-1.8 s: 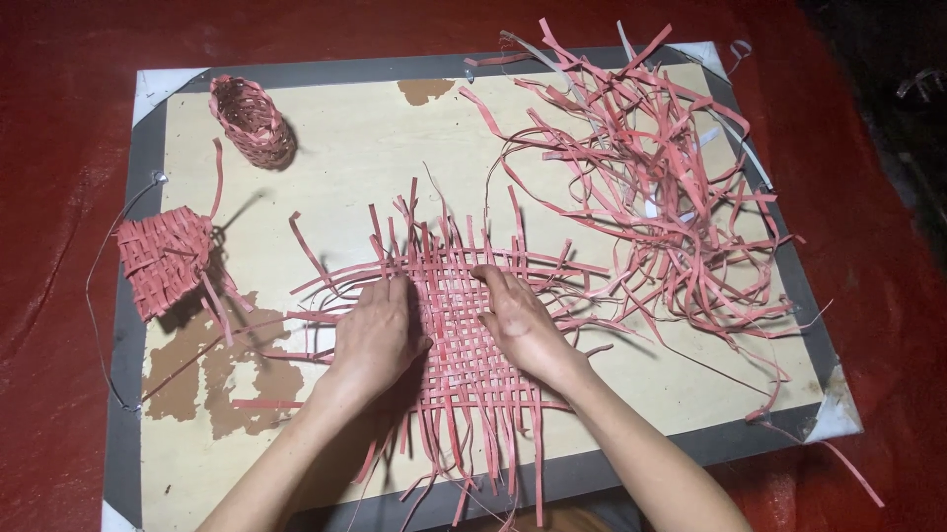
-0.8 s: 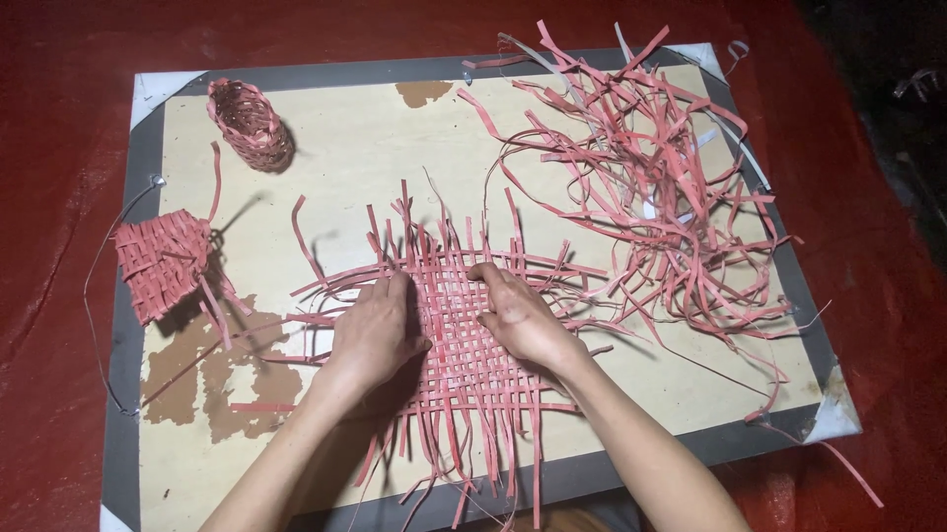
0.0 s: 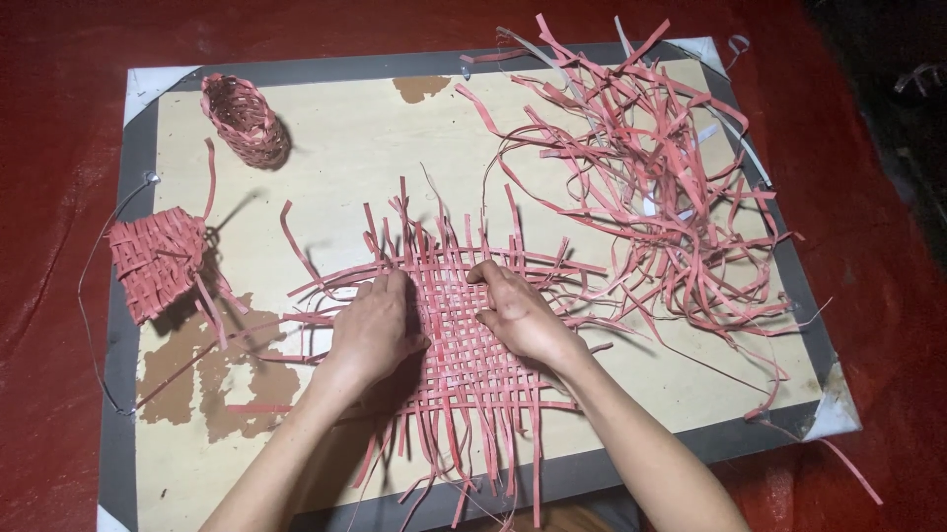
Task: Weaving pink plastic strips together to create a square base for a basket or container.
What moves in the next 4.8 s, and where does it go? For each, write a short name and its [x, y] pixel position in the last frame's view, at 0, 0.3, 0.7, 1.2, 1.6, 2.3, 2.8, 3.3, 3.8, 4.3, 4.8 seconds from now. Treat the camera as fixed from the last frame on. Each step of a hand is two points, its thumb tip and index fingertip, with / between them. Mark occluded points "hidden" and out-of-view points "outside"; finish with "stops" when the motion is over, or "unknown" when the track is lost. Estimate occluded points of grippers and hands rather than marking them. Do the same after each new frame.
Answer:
pink woven square base: [450, 331] [450, 331] [450, 332] [450, 333] [452, 331] [452, 332] [453, 333] [458, 353] [456, 356] [453, 345] [452, 345]
left hand: [419, 343]/[402, 291] [420, 343]/[401, 290] [425, 348]/[391, 262] [425, 347]/[393, 276] [422, 353]/[393, 289] [422, 354]/[393, 294] [421, 355]/[392, 295] [400, 339]/[395, 276] [396, 383]/[415, 345] [402, 358]/[403, 334] [394, 361]/[401, 340]
right hand: [483, 323]/[473, 286] [482, 321]/[472, 284] [482, 323]/[465, 269] [483, 325]/[468, 277] [483, 322]/[468, 272] [482, 324]/[469, 280] [482, 324]/[470, 283] [507, 317]/[488, 273] [511, 378]/[498, 346] [490, 351]/[484, 330] [490, 344]/[486, 333]

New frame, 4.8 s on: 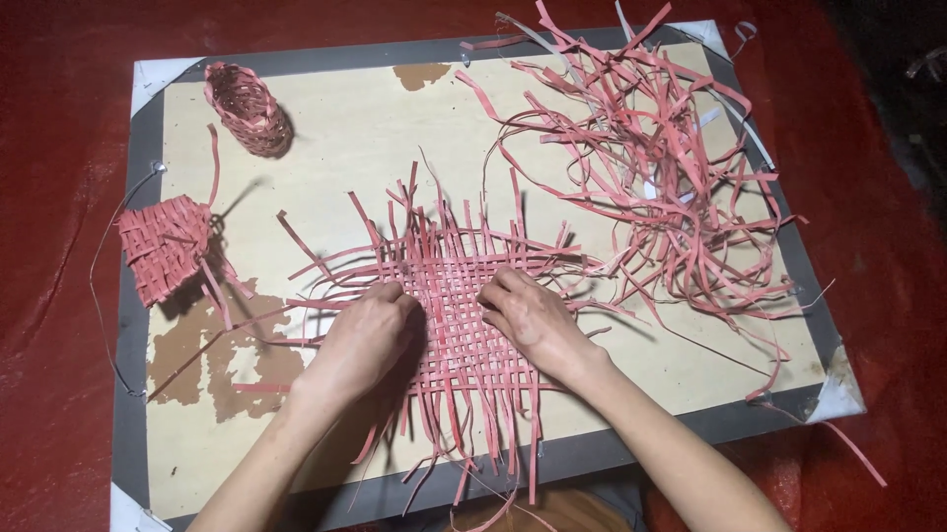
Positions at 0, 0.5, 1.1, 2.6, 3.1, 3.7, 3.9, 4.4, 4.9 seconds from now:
right hand: [491, 321]/[488, 310] [486, 320]/[487, 313] [488, 320]/[489, 313] [481, 310]/[480, 311] [479, 324]/[485, 312] [482, 324]/[487, 319] [485, 322]/[486, 318] [484, 321]/[483, 320] [490, 341]/[490, 318]

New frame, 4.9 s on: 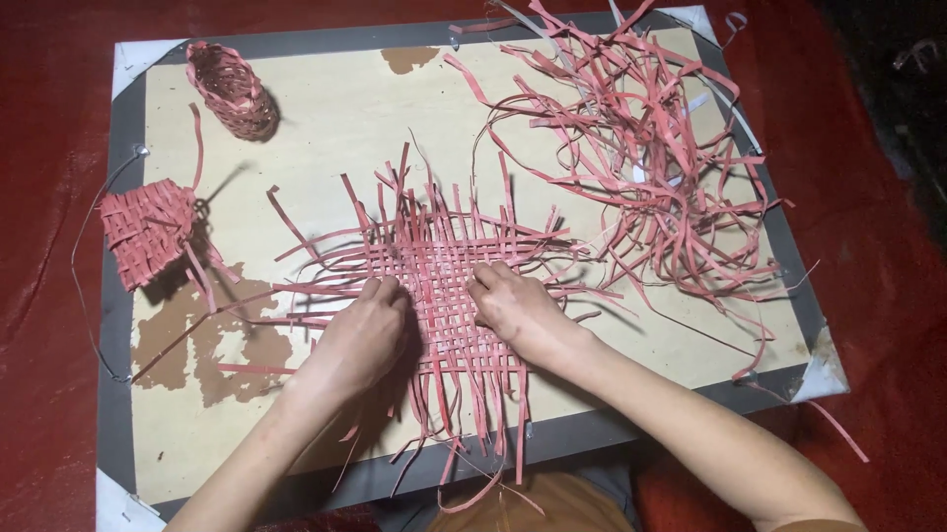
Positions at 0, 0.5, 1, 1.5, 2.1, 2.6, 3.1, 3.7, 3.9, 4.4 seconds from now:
left hand: [398, 330]/[396, 315] [391, 333]/[394, 316] [393, 336]/[396, 319] [417, 338]/[401, 311] [416, 332]/[402, 315] [406, 323]/[400, 315] [402, 323]/[400, 316] [398, 348]/[401, 310] stops

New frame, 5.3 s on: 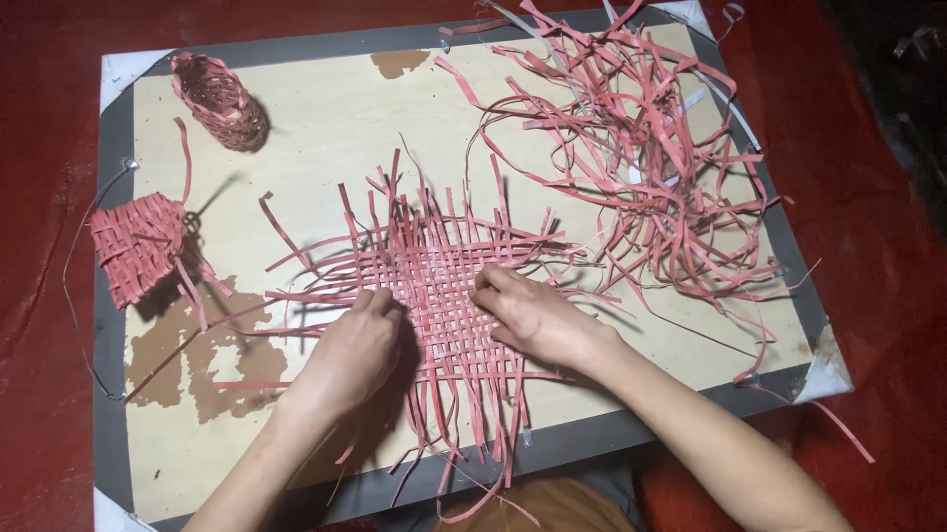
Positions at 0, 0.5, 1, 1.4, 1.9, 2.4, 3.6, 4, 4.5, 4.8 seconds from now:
left hand: [389, 350]/[389, 327] [390, 350]/[390, 328] [395, 356]/[394, 326] [411, 366]/[395, 325] [412, 366]/[395, 328] [407, 368]/[394, 325] [405, 351]/[395, 319] [363, 371]/[390, 324] [371, 367]/[392, 332] [372, 369]/[389, 335]
right hand: [499, 339]/[484, 313] [502, 332]/[486, 312] [490, 345]/[484, 311] [480, 349]/[479, 310] [474, 348]/[480, 316] [478, 351]/[482, 314] [480, 346]/[483, 315] [498, 337]/[477, 305] [502, 336]/[478, 310] [511, 346]/[481, 309]

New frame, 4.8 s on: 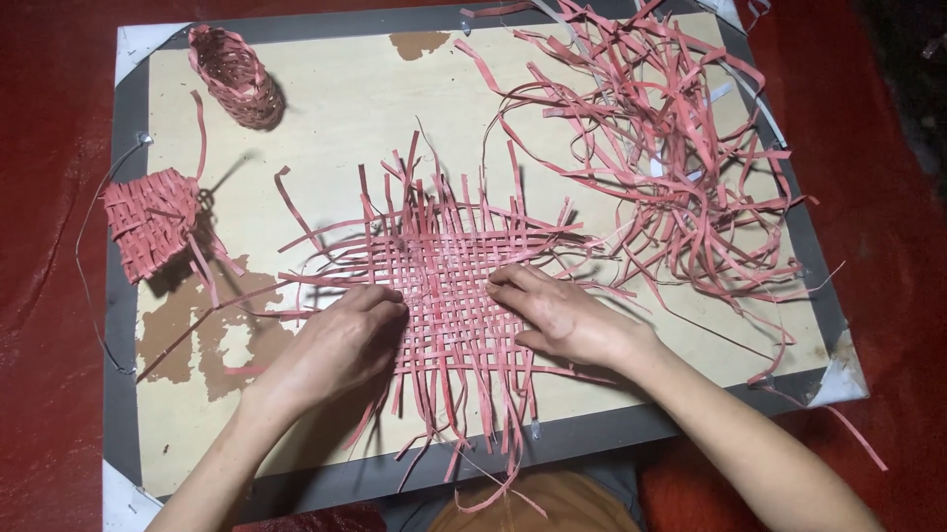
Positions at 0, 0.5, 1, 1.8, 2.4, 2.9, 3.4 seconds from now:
left hand: [382, 357]/[400, 322] [381, 344]/[397, 325] [405, 364]/[397, 327] [400, 370]/[396, 329] [404, 372]/[395, 327] [402, 373]/[398, 326] [415, 371]/[401, 328]
right hand: [524, 339]/[494, 300] [524, 337]/[494, 300] [512, 355]/[493, 301] [509, 352]/[497, 300] [513, 355]/[498, 299] [510, 355]/[499, 302] [503, 358]/[497, 302]

